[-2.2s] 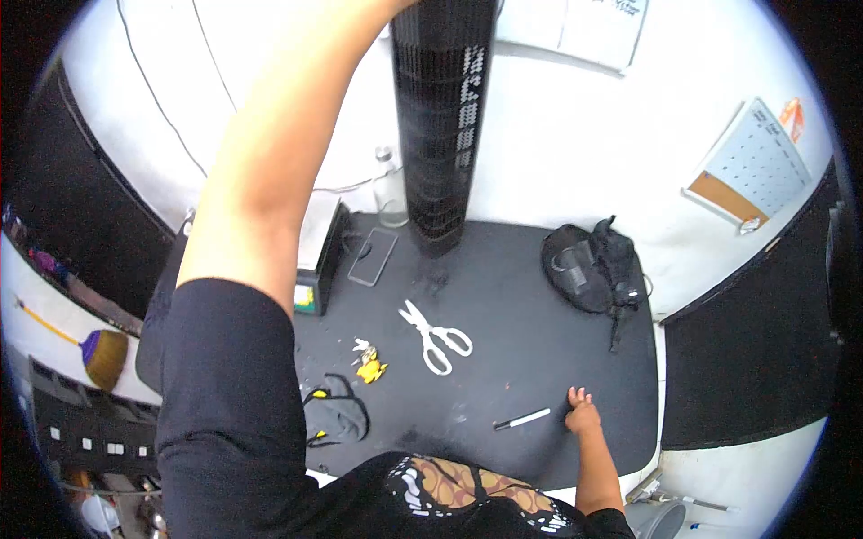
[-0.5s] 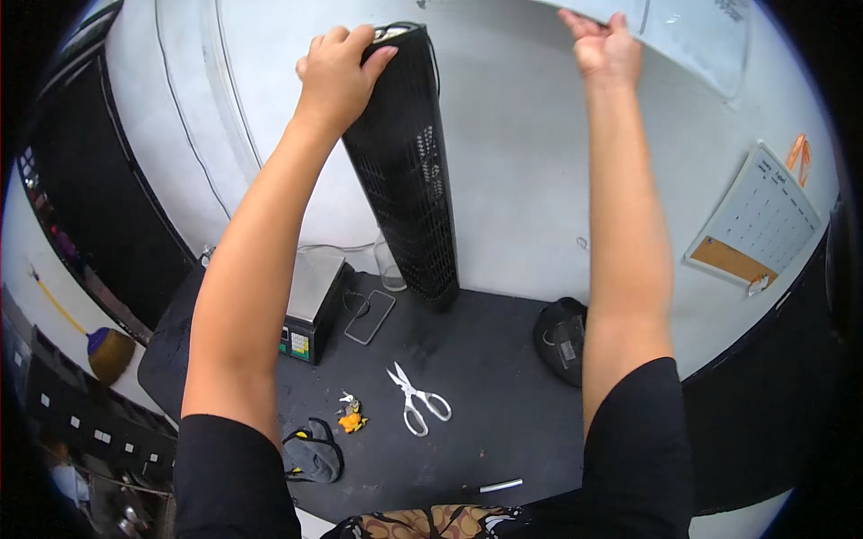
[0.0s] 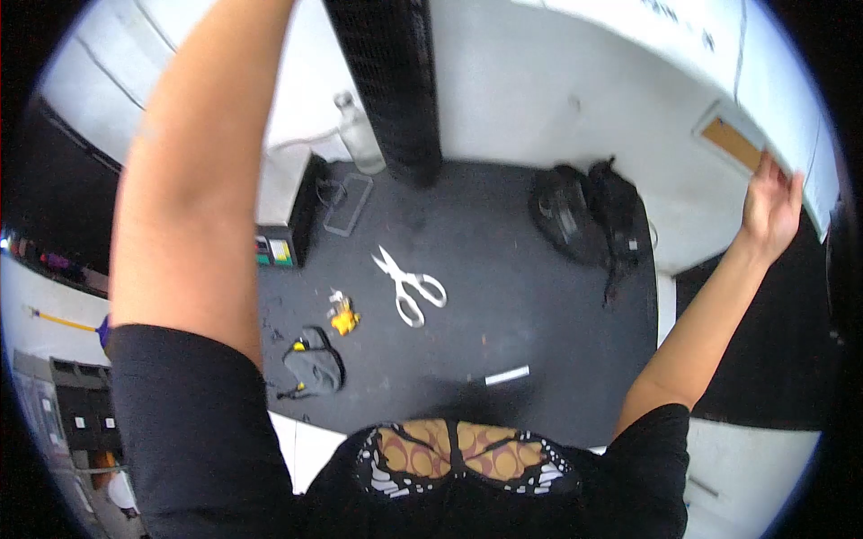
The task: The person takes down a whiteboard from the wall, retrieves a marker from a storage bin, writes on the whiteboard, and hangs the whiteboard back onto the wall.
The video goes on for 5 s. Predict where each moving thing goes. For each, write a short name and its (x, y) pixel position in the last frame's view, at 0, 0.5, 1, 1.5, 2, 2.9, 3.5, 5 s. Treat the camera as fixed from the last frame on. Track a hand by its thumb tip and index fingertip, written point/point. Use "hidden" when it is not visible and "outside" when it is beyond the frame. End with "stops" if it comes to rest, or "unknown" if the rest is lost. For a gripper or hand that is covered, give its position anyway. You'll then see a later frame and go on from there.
whiteboard with handwritten lists: (720, 229) (646, 376) (646, 390) (652, 365) (633, 395) stops
gray marker with black cap: (502, 377) (502, 377) (511, 305) (495, 322) stops

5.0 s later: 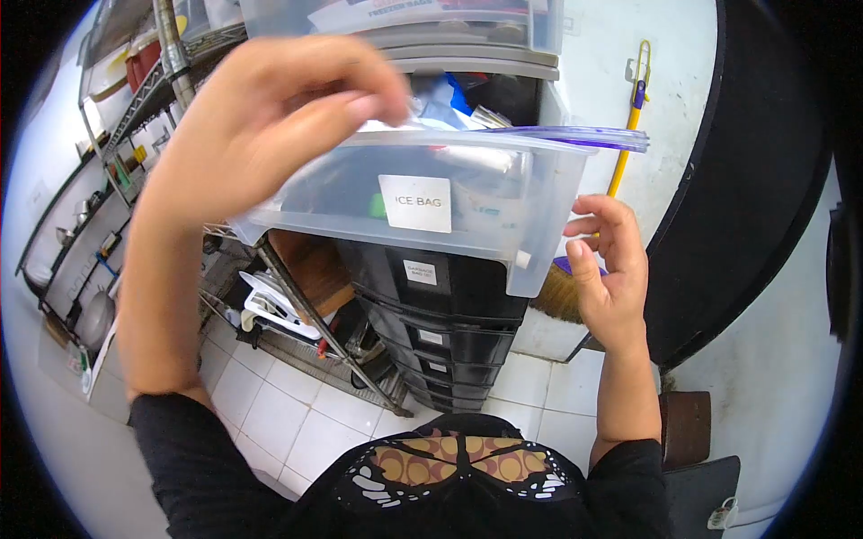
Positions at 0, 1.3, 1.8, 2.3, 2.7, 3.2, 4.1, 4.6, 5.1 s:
white marker with black end: (502, 255) (495, 249) (457, 116) (183, 131) (498, 493) outside hidden hidden hidden
left hand: (372, 127)/(382, 125) (473, 243)/(511, 241) (462, 172)/(459, 175) (284, 224)/(331, 198) (484, 499)/(501, 493) outside unknown
right hand: (570, 241)/(584, 204) (683, 356)/(683, 348) (677, 361)/(673, 362) (634, 393)/(634, 388) (496, 496)/(521, 469) outside unknown

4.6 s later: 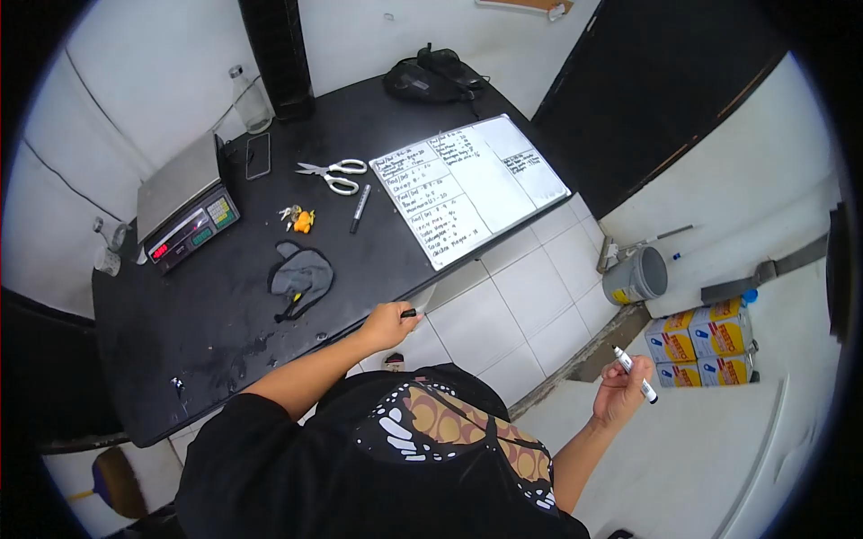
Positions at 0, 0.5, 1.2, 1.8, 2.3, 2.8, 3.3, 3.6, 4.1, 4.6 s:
white marker with black end: (635, 375) (580, 182) (475, 167) (474, 163) (501, 157) (513, 156) (513, 154) (516, 157) (535, 147) (482, 165)
black marker cap: (409, 313) (389, 252) (392, 262) stops
left hand: (420, 317)/(408, 320) (398, 243)/(390, 255) (395, 253)/(393, 260) (394, 253)/(392, 261) unknown
right hand: (641, 360)/(633, 363) (571, 173)/(573, 180) (462, 164)/(467, 168) (465, 162)/(471, 165) (492, 154)/(497, 158) (503, 150)/(508, 155) (503, 149)/(508, 155) (504, 151)/(509, 157) (538, 137)/(533, 144) (472, 160)/(478, 167)

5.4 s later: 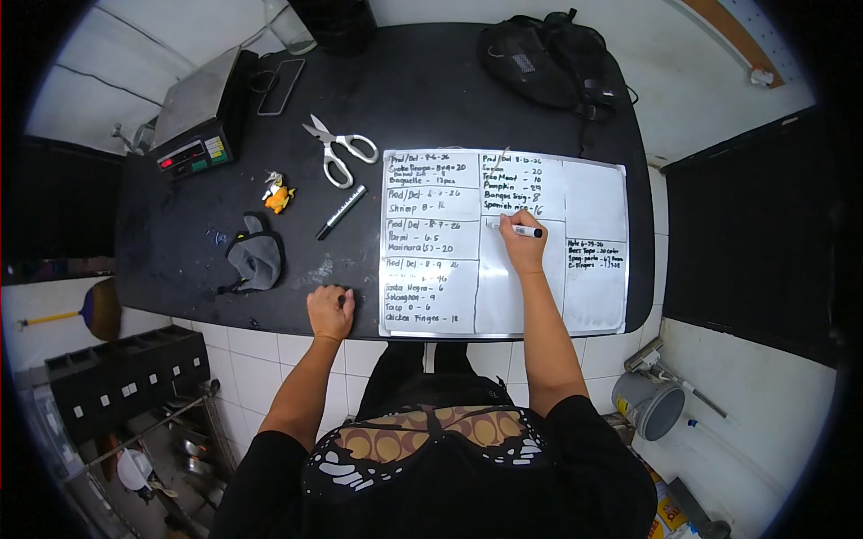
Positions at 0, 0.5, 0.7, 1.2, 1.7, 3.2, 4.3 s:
white marker with black end: (515, 228) (521, 226) (522, 229) (522, 229) (527, 230) (537, 232) (534, 229)
right hand: (502, 217)/(509, 228) (506, 214)/(513, 227) (509, 218)/(515, 230) (510, 218)/(515, 230) (517, 218)/(522, 230) stops

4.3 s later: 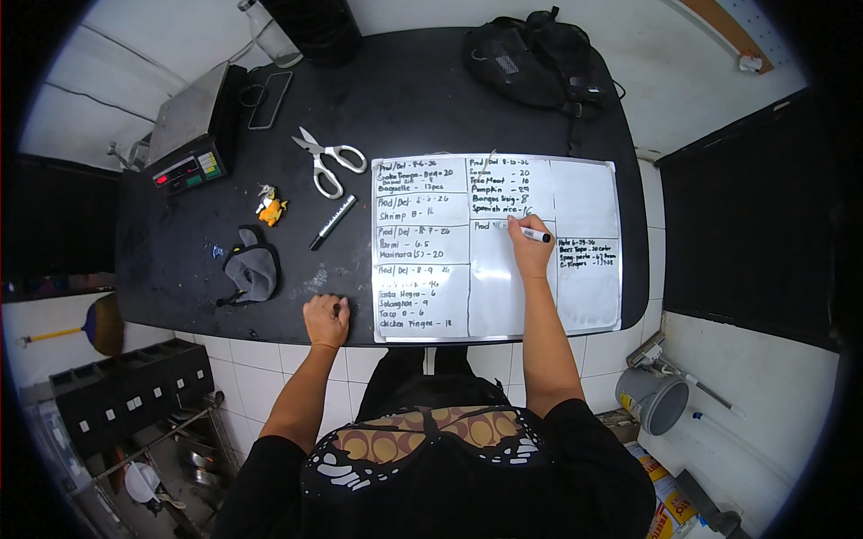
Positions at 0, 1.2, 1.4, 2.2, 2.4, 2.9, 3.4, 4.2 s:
white marker with black end: (523, 230) (529, 233) (528, 231) (543, 235) (541, 235) (545, 236) (549, 235) (555, 238)
right hand: (510, 219)/(517, 231) (518, 221)/(523, 233) (520, 220)/(524, 231) (532, 221)/(535, 233) (531, 221)/(536, 233) (535, 221)/(539, 234) (541, 220)/(544, 235) (545, 225)/(548, 240)

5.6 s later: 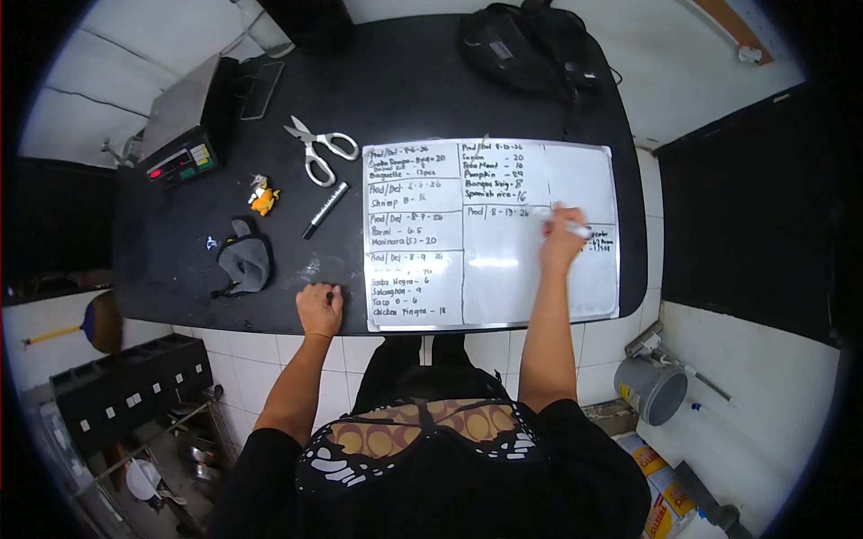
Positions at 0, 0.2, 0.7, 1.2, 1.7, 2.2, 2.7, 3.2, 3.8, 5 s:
white marker with black end: (564, 224) (629, 231) (509, 230) (497, 228) (502, 230) (506, 229) (510, 229) (518, 227) (521, 228) (530, 230)
right hand: (559, 205)/(561, 222) (630, 211)/(626, 230) (499, 216)/(504, 231) (488, 217)/(495, 230) (490, 217)/(499, 231) (494, 216)/(501, 229) (497, 217)/(505, 230) (507, 215)/(513, 229) (510, 214)/(516, 230) (520, 215)/(527, 231)

